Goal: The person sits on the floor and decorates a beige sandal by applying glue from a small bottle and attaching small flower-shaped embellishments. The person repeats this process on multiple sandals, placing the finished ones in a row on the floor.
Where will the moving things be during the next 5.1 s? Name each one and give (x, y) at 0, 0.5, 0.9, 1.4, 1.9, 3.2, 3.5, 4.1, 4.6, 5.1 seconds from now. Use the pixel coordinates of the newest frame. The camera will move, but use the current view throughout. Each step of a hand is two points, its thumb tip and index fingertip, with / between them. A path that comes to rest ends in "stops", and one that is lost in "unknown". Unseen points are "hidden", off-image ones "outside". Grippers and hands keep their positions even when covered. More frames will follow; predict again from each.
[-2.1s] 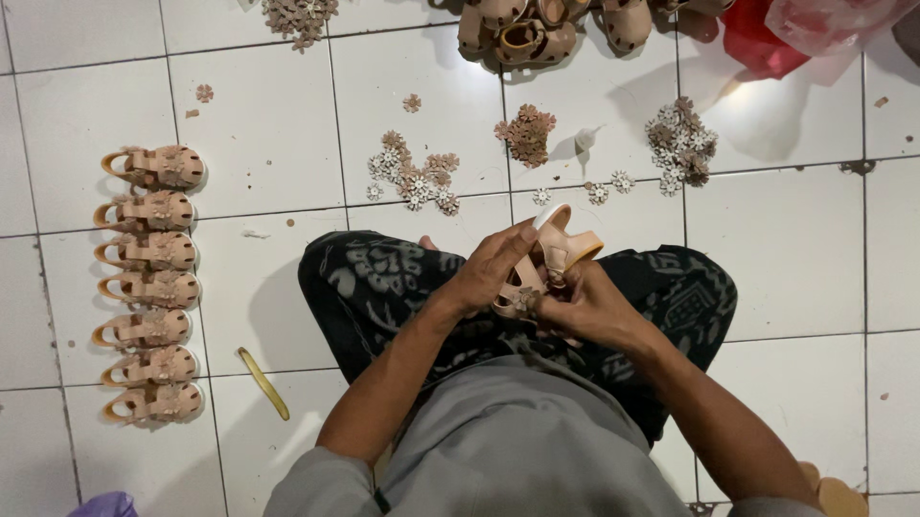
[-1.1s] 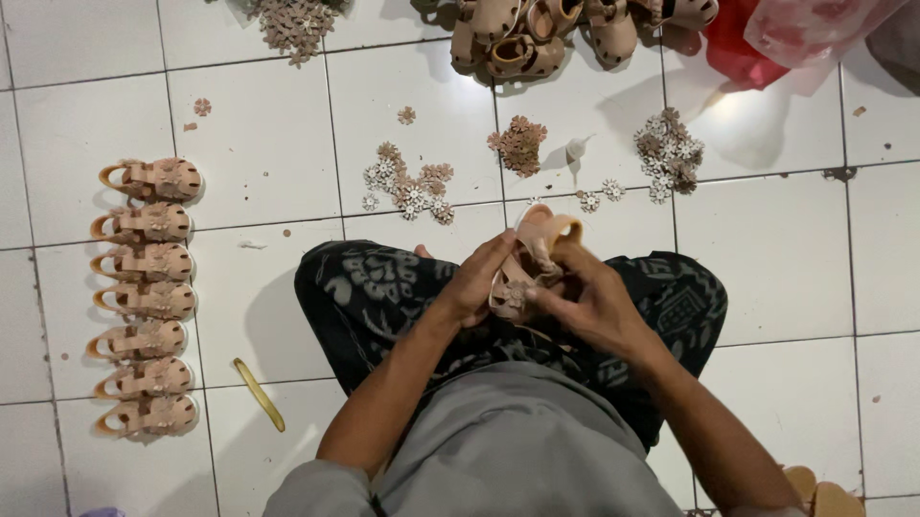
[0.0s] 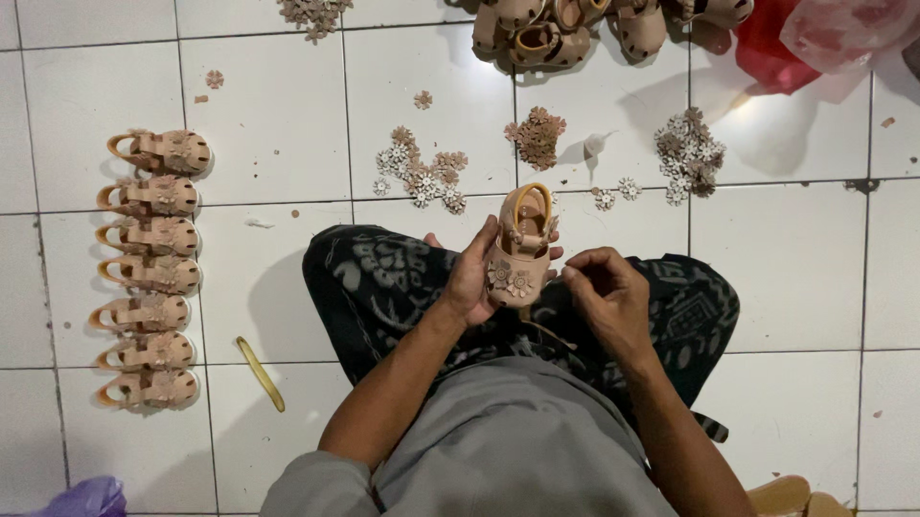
beige sandal: (522, 247) (500, 234) (492, 219) (505, 205) (511, 213) stops
small white glue bottle: (594, 146) (594, 146) (601, 143) (564, 234) (596, 266) (607, 299) (610, 298) (612, 299) stops
left hand: (488, 216)/(541, 219) (466, 211)/(516, 220) (453, 198)/(502, 197) (466, 191)/(521, 190) (469, 193)/(530, 194) (473, 194)/(521, 179) stops
right hand: (568, 272)/(570, 268) (591, 178)/(618, 161) (583, 136)/(599, 137) (567, 250)/(561, 234) (603, 274)/(600, 252) (628, 303)/(641, 282) stops

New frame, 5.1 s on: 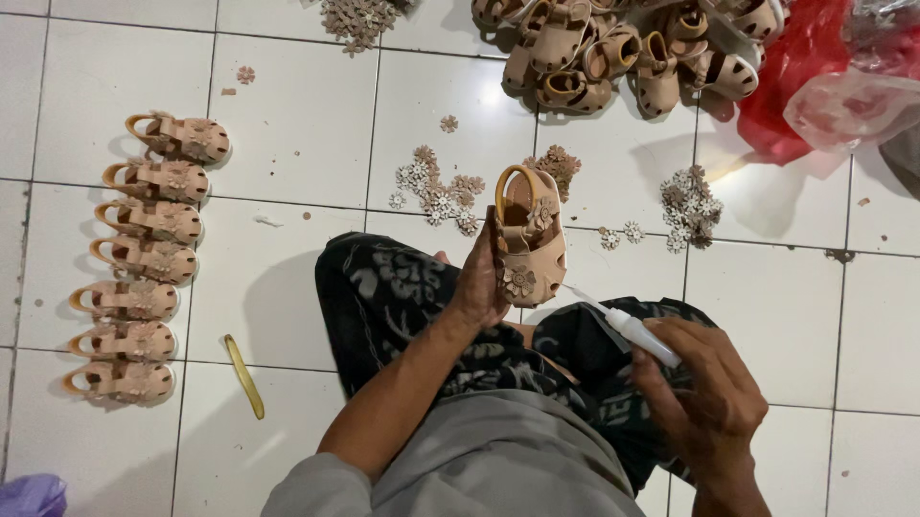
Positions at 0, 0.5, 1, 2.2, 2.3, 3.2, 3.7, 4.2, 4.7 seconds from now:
beige sandal: (529, 237) (528, 239) (479, 230) (451, 235) (459, 237) (488, 245) (516, 245) (523, 246) (527, 249)
small white glue bottle: (638, 335) (636, 334) (682, 290) (615, 197) stops
small beige flower embellishment: hidden hidden hidden hidden hidden (570, 258) (561, 279) (559, 276) (547, 284)
left hand: (489, 216)/(536, 213) (489, 219)/(532, 217) (446, 213)/(491, 211) (423, 224)/(457, 217) (427, 226)/(463, 219) (456, 228)/(490, 221) (480, 221)/(526, 224) (485, 229)/(520, 221) (484, 228)/(520, 225)
right hand: (635, 341)/(654, 324) (635, 344)/(652, 325) (684, 301)/(685, 283) (555, 205)/(569, 200) (543, 198)/(560, 194) (576, 257)/(576, 254) (575, 280)/(569, 282) (578, 278)/(573, 289) (566, 286)/(562, 294)

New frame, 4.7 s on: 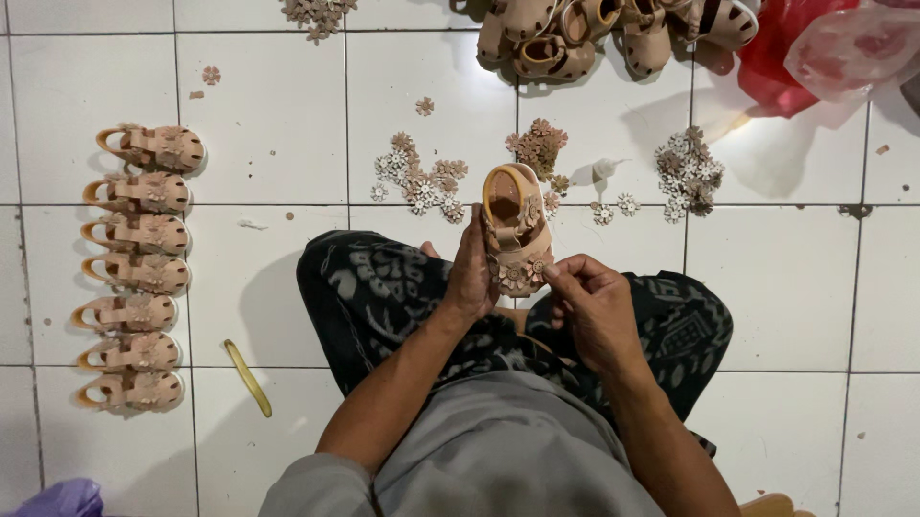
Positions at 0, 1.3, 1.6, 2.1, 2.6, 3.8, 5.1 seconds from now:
beige sandal: (516, 231) (522, 247) (527, 255) (530, 263) (526, 287) (529, 288) (507, 254)
small beige flower embellishment: (535, 269) (531, 286) (526, 294) (521, 300) (516, 318) (524, 324) (512, 293)
left hand: (468, 214)/(507, 207) (491, 213)/(529, 223) (509, 209)/(541, 228) (522, 219)/(545, 240) (526, 243)/(544, 269) (528, 244)/(544, 272) (484, 220)/(523, 236)
right hand: (554, 270)/(551, 278) (571, 272)/(567, 280) (555, 294)/(549, 265) (528, 303)/(532, 290) (514, 323)/(518, 328) (522, 327)/(522, 332) (520, 296)/(525, 276)

